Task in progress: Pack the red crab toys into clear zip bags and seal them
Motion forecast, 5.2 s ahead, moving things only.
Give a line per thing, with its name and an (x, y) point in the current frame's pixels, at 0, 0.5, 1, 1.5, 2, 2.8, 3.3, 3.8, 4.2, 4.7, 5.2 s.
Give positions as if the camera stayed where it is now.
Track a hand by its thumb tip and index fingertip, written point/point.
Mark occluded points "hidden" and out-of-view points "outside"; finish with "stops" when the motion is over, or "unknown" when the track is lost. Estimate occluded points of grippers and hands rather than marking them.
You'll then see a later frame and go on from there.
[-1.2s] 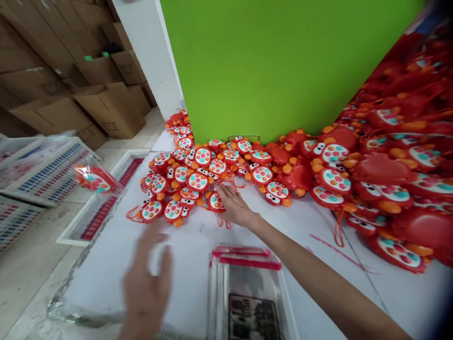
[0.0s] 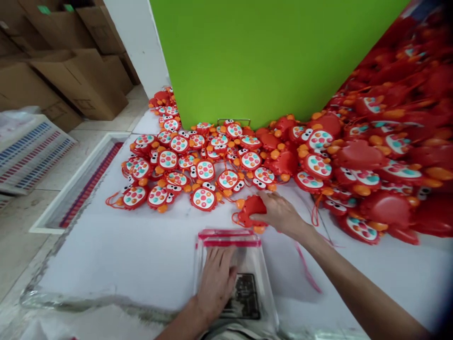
red crab toy: (253, 212) (259, 228) (258, 252) (240, 255) (243, 264) (239, 294) (239, 295) (242, 293) (241, 292) (242, 293) (144, 211)
clear zip bag: (236, 280) (235, 276) (233, 278) (228, 280) (234, 281) (234, 284) (234, 283) (237, 281) (237, 283) (236, 288) (136, 216)
pink peel-off strip: hidden hidden hidden hidden hidden hidden (224, 243) (313, 270) (294, 256) stops
left hand: (230, 266)/(238, 247) (229, 266)/(226, 241) (233, 263)/(240, 262) (218, 265)/(222, 267) (220, 248)/(222, 256) (223, 254)/(230, 256) (224, 256)/(233, 257) (219, 253)/(219, 257) (219, 255)/(218, 257) (212, 258)/(214, 265) (119, 246)/(113, 245)
right hand: (253, 212)/(256, 198) (263, 228)/(261, 216) (266, 253)/(252, 238) (254, 257)/(247, 233) (254, 257)/(240, 242) (228, 252)/(225, 253) (233, 246)/(229, 250) (335, 265)/(334, 261) (261, 259)/(259, 254) (265, 264)/(260, 270) (238, 223)/(226, 212)

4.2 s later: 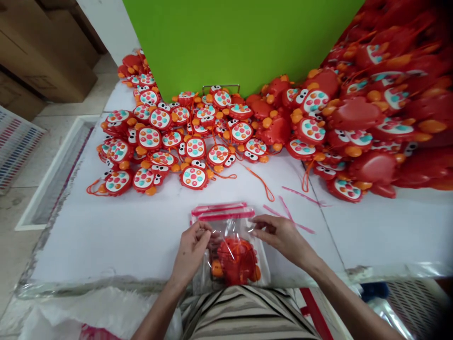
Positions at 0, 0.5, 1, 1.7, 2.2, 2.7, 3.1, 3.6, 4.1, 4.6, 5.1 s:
red crab toy: (236, 259) (237, 260) (119, 193) hidden hidden hidden hidden hidden hidden hidden hidden
red crab toy: (194, 177) (194, 177) (194, 177) (224, 191) (253, 245) (228, 220) (232, 226) (232, 241) (231, 262) (228, 262) (231, 257)
clear zip bag: (231, 253) (230, 259) (111, 197) hidden hidden hidden hidden hidden hidden hidden hidden
pink peel-off strip: hidden hidden hidden hidden hidden hidden hidden hidden hidden (217, 220) (279, 219)
left hand: (213, 230)/(212, 232) (206, 234)/(209, 239) (93, 234)/(84, 233) (227, 240)/(231, 234) (224, 238)/(232, 223) (228, 242)/(234, 241) (197, 225)/(199, 223) (213, 224)/(214, 230) (211, 226)/(212, 232) (212, 228)/(221, 227) (209, 227)/(212, 232)
right hand: (254, 229)/(252, 224) (258, 232)/(254, 238) (230, 198)/(217, 188) (223, 191)/(219, 182) (264, 246)/(249, 229) (239, 228)/(233, 207) (247, 229)/(239, 206) (236, 238)/(227, 226) (231, 239)/(227, 244) (217, 225)/(214, 228) (300, 216)/(298, 218)

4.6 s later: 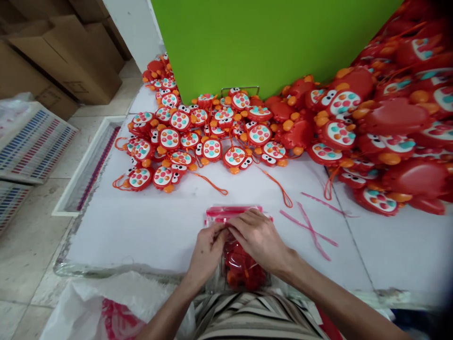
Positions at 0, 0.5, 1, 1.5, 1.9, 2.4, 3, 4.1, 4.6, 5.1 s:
red crab toy: (244, 264) (247, 260) (247, 260) (248, 258) (244, 259) (26, 153) (115, 92) hidden hidden hidden
red crab toy: (234, 157) (234, 157) (234, 157) (234, 157) (234, 157) (234, 156) (238, 165) (226, 186) (270, 229) (267, 216)
clear zip bag: (241, 258) (244, 257) (247, 257) (246, 258) (244, 258) (23, 151) (115, 92) hidden hidden hidden
pink peel-off strip: (234, 221) (298, 226) (310, 229) (326, 233) stops
left hand: (228, 229)/(237, 229) (224, 228)/(227, 233) (226, 230)/(224, 232) (220, 232)/(220, 234) (221, 240)/(215, 245) (183, 229)/(184, 216) (246, 240)/(249, 236) (244, 238)/(250, 222) (241, 237)/(240, 221) (247, 240)/(252, 237)
right hand: (233, 226)/(229, 229) (322, 226)/(319, 227) (292, 236)/(287, 232) (267, 231)/(267, 235) (277, 224)/(269, 231) (239, 175)/(230, 154) (250, 172)/(234, 155) (226, 192)/(226, 180) (276, 235)/(261, 213) (275, 225)/(264, 205)

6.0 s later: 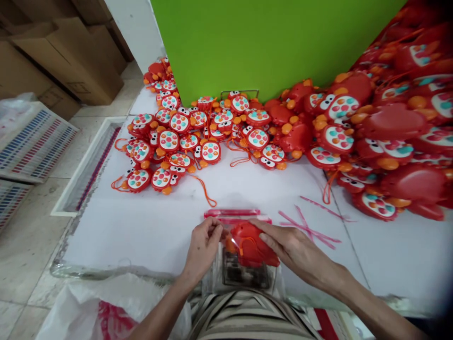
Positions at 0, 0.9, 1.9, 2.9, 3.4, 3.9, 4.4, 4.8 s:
red crab toy: (251, 244) (246, 267) (246, 261) (41, 151) hidden hidden hidden hidden
red crab toy: (210, 152) (210, 152) (210, 152) (210, 152) (212, 155) (233, 163) (259, 210) (268, 263)
clear zip bag: (246, 260) (242, 260) (247, 259) (29, 149) hidden hidden hidden hidden
pink peel-off strip: hidden (228, 222) (307, 226) stops
left hand: (224, 225)/(226, 231) (228, 233)/(239, 231) (225, 231)/(224, 233) (161, 224)/(160, 214) (243, 246)/(247, 234) (241, 244)/(246, 237) (235, 243)/(235, 220) (240, 238)/(245, 235)
right hand: (261, 238)/(246, 224) (240, 226)/(234, 227) (264, 232)/(266, 236) (246, 191)/(239, 180) (213, 166)/(202, 150) (240, 169)/(230, 159) (265, 207)/(256, 199) (282, 272)/(260, 246)

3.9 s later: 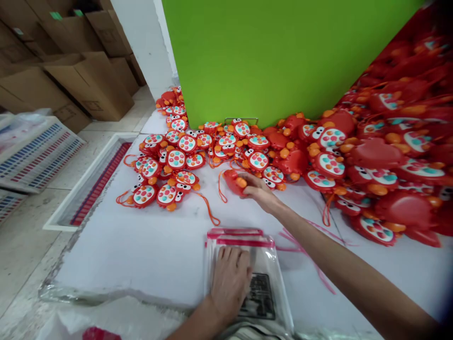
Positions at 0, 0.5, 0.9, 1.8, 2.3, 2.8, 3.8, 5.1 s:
red crab toy: (236, 182) (263, 230) (275, 286) (255, 256) (253, 279) (253, 294) (252, 293) (254, 290)
pink peel-off strip: hidden hidden hidden hidden hidden hidden (231, 242) (315, 243)
left hand: (244, 267)/(250, 259) (238, 265)/(238, 240) (244, 260)/(249, 256) (225, 248)/(226, 248) (230, 244)/(230, 251) (232, 251)/(239, 251) (232, 255)/(241, 252) (232, 253)/(229, 256)
right hand: (243, 189)/(233, 179) (269, 227)/(259, 219) (288, 297)/(265, 269) (266, 261)/(257, 242) (254, 260)/(245, 256) (240, 251)/(234, 252) (242, 245)/(239, 248) (266, 257)/(268, 259)

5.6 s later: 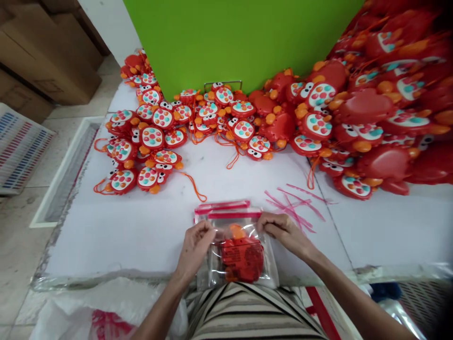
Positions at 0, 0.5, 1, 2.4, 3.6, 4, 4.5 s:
red crab toy: (241, 257) (11, 140) (75, 25) hidden hidden hidden hidden
red crab toy: (148, 177) (148, 177) (148, 177) (210, 173) (261, 223) (253, 205) (244, 223)
red crab toy: (122, 179) (122, 179) (124, 182) (185, 173) stops
clear zip bag: (239, 254) (7, 145) (72, 25) hidden hidden hidden hidden
clear zip bag: hidden (231, 235) (231, 235) (231, 235) (238, 252) stops
left hand: (214, 233)/(212, 239) (46, 183)/(19, 173) (109, 163)/(101, 157) (243, 242)/(243, 224) (230, 235)/(236, 221) (235, 233)/(242, 235) (221, 241)/(227, 242)
right hand: (265, 227)/(261, 235) (252, 210)/(247, 211) (166, 190)/(157, 163) (221, 192)/(206, 176) (265, 223)/(265, 208) (262, 211)/(253, 200) (259, 226)/(253, 204)

